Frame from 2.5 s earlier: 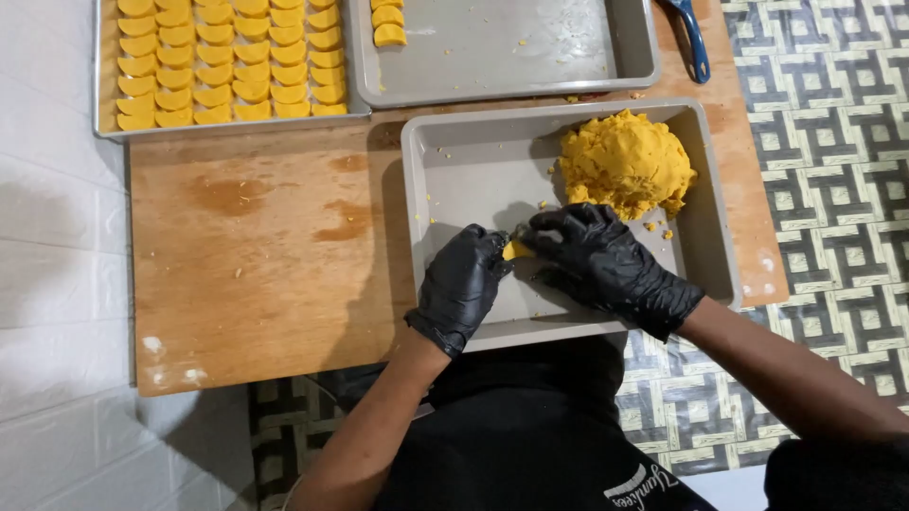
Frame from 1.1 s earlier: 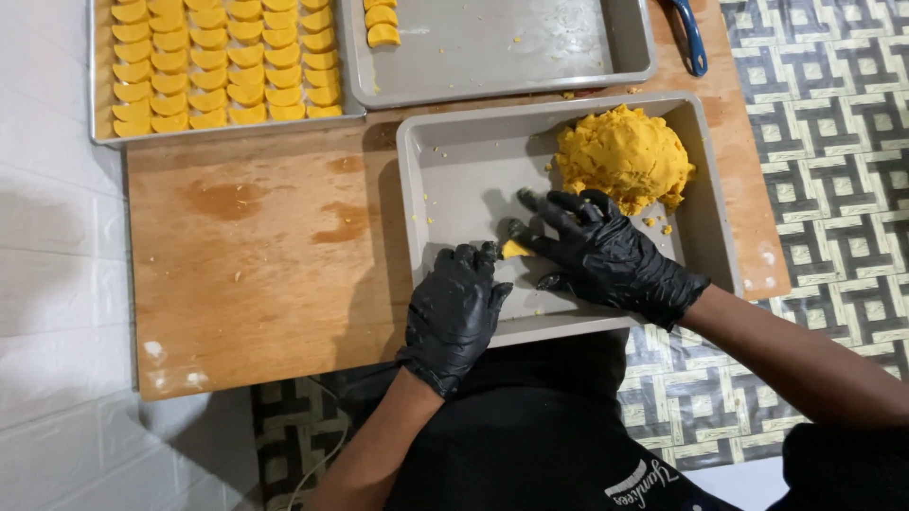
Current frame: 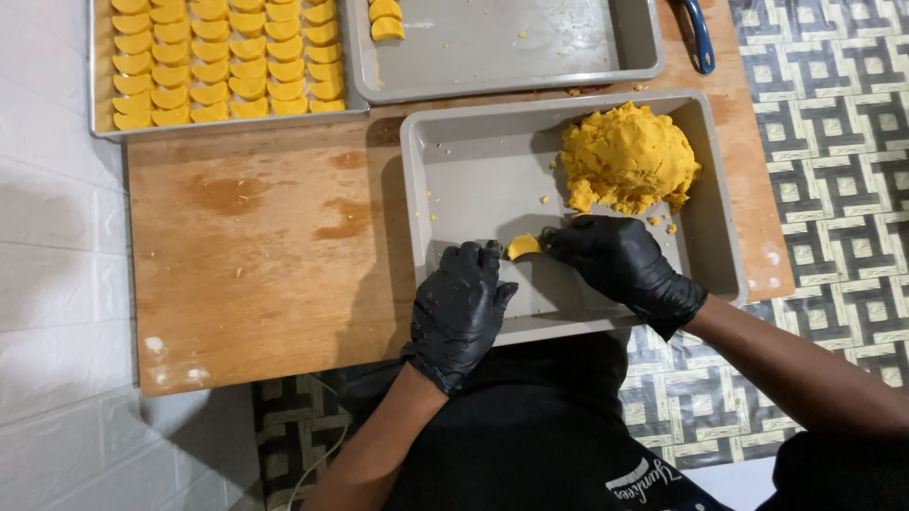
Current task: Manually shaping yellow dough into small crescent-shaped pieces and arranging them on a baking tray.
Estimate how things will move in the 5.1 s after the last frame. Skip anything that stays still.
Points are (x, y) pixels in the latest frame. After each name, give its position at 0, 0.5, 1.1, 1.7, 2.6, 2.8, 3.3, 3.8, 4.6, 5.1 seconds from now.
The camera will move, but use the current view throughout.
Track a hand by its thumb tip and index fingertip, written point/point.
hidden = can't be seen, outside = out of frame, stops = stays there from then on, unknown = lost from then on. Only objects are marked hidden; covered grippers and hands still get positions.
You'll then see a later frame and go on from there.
left hand: (516, 283)/(495, 245) (512, 259)/(506, 243) (490, 265)/(482, 242) (552, 209)/(567, 169) (499, 264)/(494, 222) (485, 243)/(493, 211) (503, 261)/(499, 238) (515, 257)/(510, 236) stops
right hand: (549, 252)/(541, 236) (530, 259)/(529, 234) (516, 279)/(499, 257) (551, 258)/(544, 223) (528, 284)/(513, 246) (533, 277)/(518, 229) (535, 261)/(535, 233) (526, 264)/(527, 234) (529, 264)/(528, 233) (533, 262)/(532, 236)

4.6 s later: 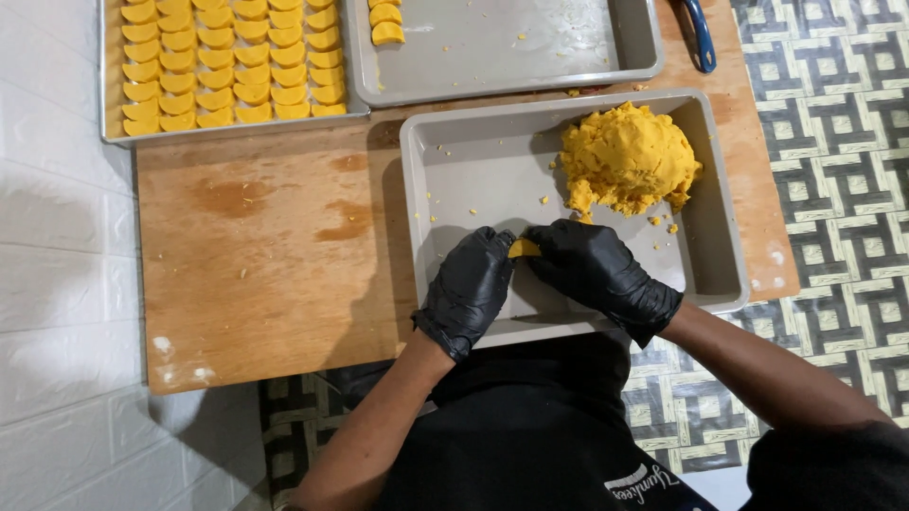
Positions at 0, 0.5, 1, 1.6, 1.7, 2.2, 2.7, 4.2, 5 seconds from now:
small metal crescent cutter: (523, 250) (522, 252) (527, 229) (486, 196) (485, 196) (486, 197) (483, 197) (468, 191) (469, 191)
yellow dough crescent piece: (524, 247) (524, 249) (528, 253) (515, 253) (517, 254) (519, 253) (521, 268) (391, 52) (391, 52)
left hand: (515, 256)/(510, 232) (513, 258)/(510, 233) (523, 244)/(515, 210) (474, 197)/(459, 179) (470, 195)/(458, 178) (474, 196)/(460, 179) (470, 195)/(456, 177) (451, 202)/(442, 179) (447, 190)/(441, 177)
right hand: (528, 264)/(527, 233) (531, 262)/(530, 236) (539, 244)/(533, 212) (517, 263)/(507, 232) (515, 267)/(511, 240) (511, 266)/(513, 237) (514, 276)/(509, 251) (386, 19)/outside (500, 251)/(488, 246)

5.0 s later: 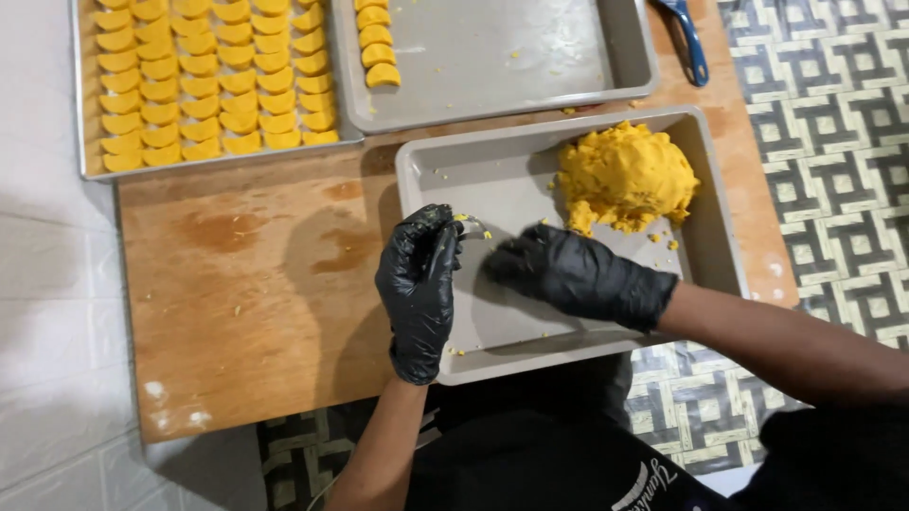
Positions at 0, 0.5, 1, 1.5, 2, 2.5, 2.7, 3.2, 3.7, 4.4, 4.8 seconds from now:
small metal crescent cutter: (473, 227) (511, 242) (525, 256) (523, 258) (519, 262) (516, 247) (521, 256) (518, 249) (516, 242) hidden hidden
yellow dough crescent piece: hidden hidden hidden (575, 254) (566, 255) (557, 256) (553, 257) (540, 253) (546, 240) hidden hidden
left hand: (451, 227)/(443, 213) (501, 235)/(491, 211) (517, 248)/(509, 234) (515, 252)/(509, 257) (505, 256)/(500, 267) (498, 246)/(494, 245) (511, 256)/(505, 257) (513, 246)/(505, 245) (508, 264)/(501, 240) (522, 259)/(509, 223) (510, 249)/(508, 212)
right hand: (506, 281)/(492, 276) (531, 256)/(531, 225) (580, 252)/(572, 217) (573, 251)/(566, 233) (564, 283)/(537, 255) (525, 292)/(523, 275) (561, 260)/(557, 245) (526, 256)/(523, 240) (542, 258)/(537, 231) (515, 243)/(510, 231) (516, 246)/(508, 229)

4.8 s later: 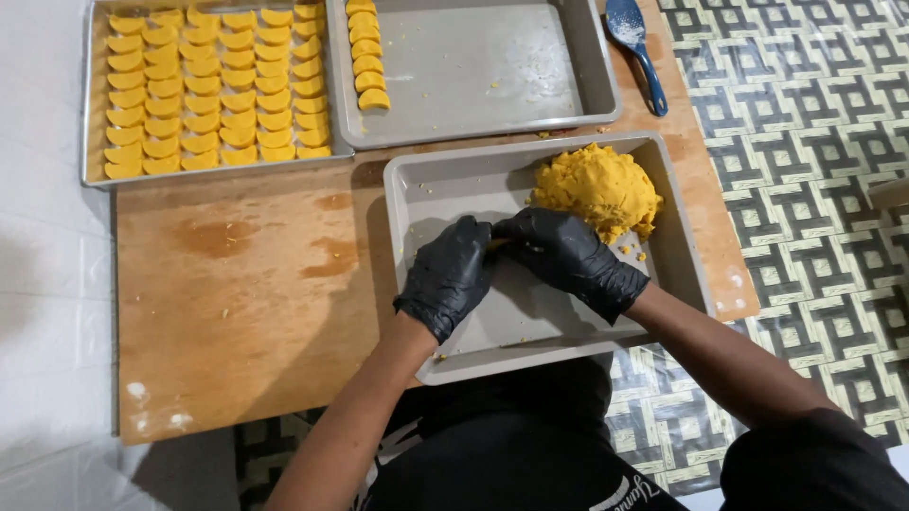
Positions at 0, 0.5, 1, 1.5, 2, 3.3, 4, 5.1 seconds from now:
yellow dough crescent piece: hidden (494, 246) (493, 248) (502, 251) (512, 253) (502, 255) hidden (506, 255)
left hand: (490, 257)/(489, 222) (496, 250)/(490, 229) (495, 256)/(488, 230) (496, 253)/(495, 233) (499, 251)/(497, 253) (499, 263)/(499, 244) (490, 265)/(492, 235) (498, 266)/(498, 253)
right hand: (494, 248)/(487, 232) (495, 245)/(490, 232) (495, 260)/(493, 243) (510, 254)/(503, 249) (513, 257)/(508, 243) (523, 272)/(515, 265) (509, 267)/(502, 258) (526, 274)/(528, 266)

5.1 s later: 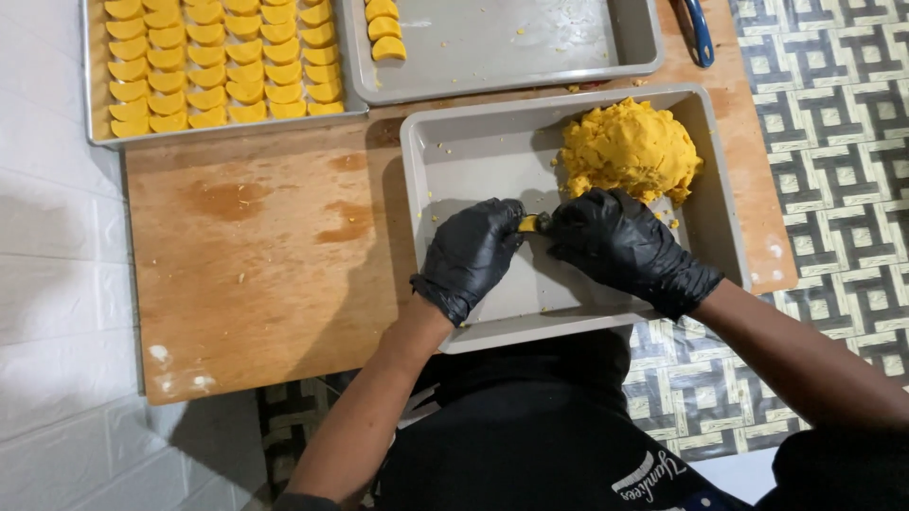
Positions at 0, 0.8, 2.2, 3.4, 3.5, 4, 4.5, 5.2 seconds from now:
left hand: (519, 234)/(520, 221) (524, 241)/(528, 231) (530, 235)/(530, 213) (532, 238)/(528, 217) (532, 238)/(526, 217) (522, 238)/(520, 207) (522, 235)/(519, 207) (517, 233)/(513, 201)
right hand: (550, 243)/(552, 235) (591, 207)/(576, 203) (540, 219)/(540, 217) (553, 251)/(549, 228) (570, 240)/(567, 210) (539, 255)/(536, 237) (538, 243)/(534, 226) (530, 211)/(525, 204)

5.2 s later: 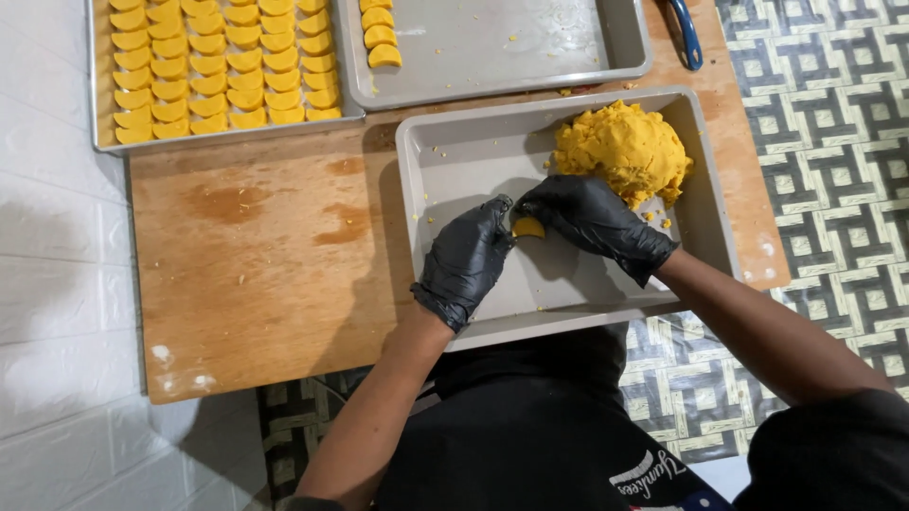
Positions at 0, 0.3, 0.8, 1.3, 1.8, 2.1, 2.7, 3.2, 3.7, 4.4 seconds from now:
left hand: (511, 234)/(506, 202) (504, 230)/(495, 196) (513, 240)/(510, 203) (520, 272)/(517, 210) (523, 240)/(522, 215) (517, 245)/(512, 225) (514, 240)/(509, 225) (513, 241)/(508, 229) (512, 241)/(504, 221) (512, 240)/(504, 222)
right hand: (522, 211)/(518, 204) (512, 226)/(519, 205) (528, 213)/(526, 198) (546, 266)/(537, 236) (523, 239)/(532, 219) (555, 236)/(560, 227) (536, 235)/(522, 209) (542, 246)/(530, 215) (534, 254)/(513, 226) (542, 266)/(525, 229)

